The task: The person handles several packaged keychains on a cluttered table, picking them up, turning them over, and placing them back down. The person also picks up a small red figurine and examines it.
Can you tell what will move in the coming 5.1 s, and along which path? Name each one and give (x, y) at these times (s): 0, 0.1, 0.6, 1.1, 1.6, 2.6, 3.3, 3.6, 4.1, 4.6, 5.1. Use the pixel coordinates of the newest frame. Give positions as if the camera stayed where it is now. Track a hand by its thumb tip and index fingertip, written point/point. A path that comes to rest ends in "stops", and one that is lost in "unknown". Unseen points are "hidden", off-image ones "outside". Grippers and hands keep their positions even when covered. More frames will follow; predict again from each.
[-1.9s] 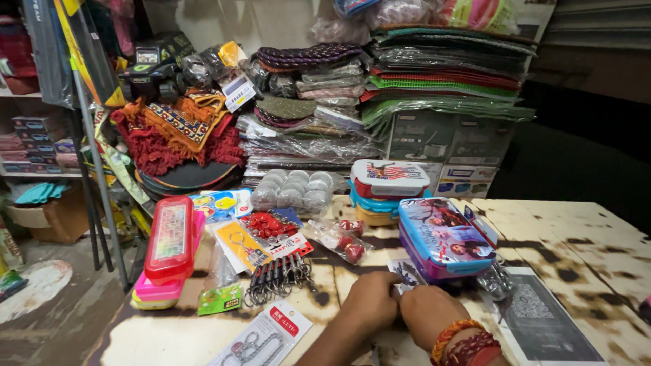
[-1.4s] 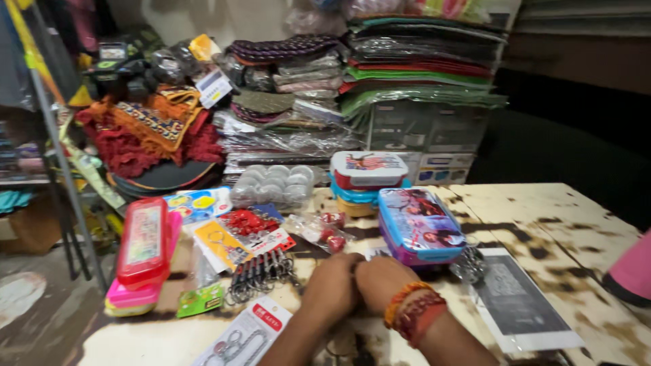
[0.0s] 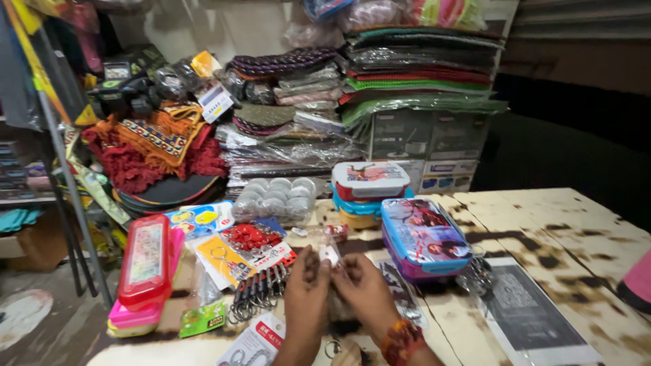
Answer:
red teddy bear figurine keychain: (340, 268) (340, 271) (345, 278) (350, 269) (353, 264) (353, 266) (352, 265) (355, 266) (321, 262) (319, 243) (342, 273)
clear plastic keychain wrapper: (332, 258) (333, 260) (334, 266) (336, 267) (339, 265) (344, 266) (346, 268) (346, 267) (347, 271) (362, 270) (342, 304)
left hand: (327, 264)/(313, 249) (327, 265)/(313, 246) (318, 262)/(303, 244) (297, 266)/(290, 251) (305, 267)/(305, 260) (324, 267)/(331, 268) (330, 275)/(333, 273) (319, 266)/(318, 270) (278, 244)/(276, 243) (277, 234)/(277, 229) (305, 247)/(310, 246)
right hand: (333, 270)/(336, 261) (335, 280)/(336, 266) (347, 293)/(353, 261) (359, 275)/(363, 250) (373, 267)/(371, 265) (373, 265)/(372, 263) (370, 254)/(361, 253) (376, 254)/(369, 255) (371, 264)/(373, 270) (366, 285)/(365, 277) (357, 281)/(357, 271)

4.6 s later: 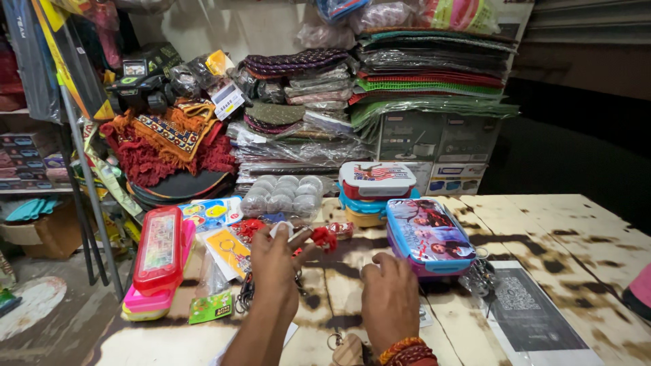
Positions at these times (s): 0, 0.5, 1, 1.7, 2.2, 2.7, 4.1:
red teddy bear figurine keychain: (322, 238) (344, 268) (336, 266) (345, 255) (338, 251) (334, 252) (327, 268)
clear plastic keychain wrapper: (364, 266) (343, 300) stops
left hand: (282, 228)/(282, 224) (309, 242)/(314, 241) (307, 238)/(312, 238) (338, 261)/(342, 251) (327, 251)/(333, 251) (321, 249)/(327, 250) (321, 258)/(329, 256)
right hand: (368, 280)/(367, 272) (359, 276)/(360, 267) (341, 282)/(339, 265) (348, 268)/(347, 258) (355, 261)/(345, 254) (347, 269)/(341, 257) (344, 272)/(336, 263)

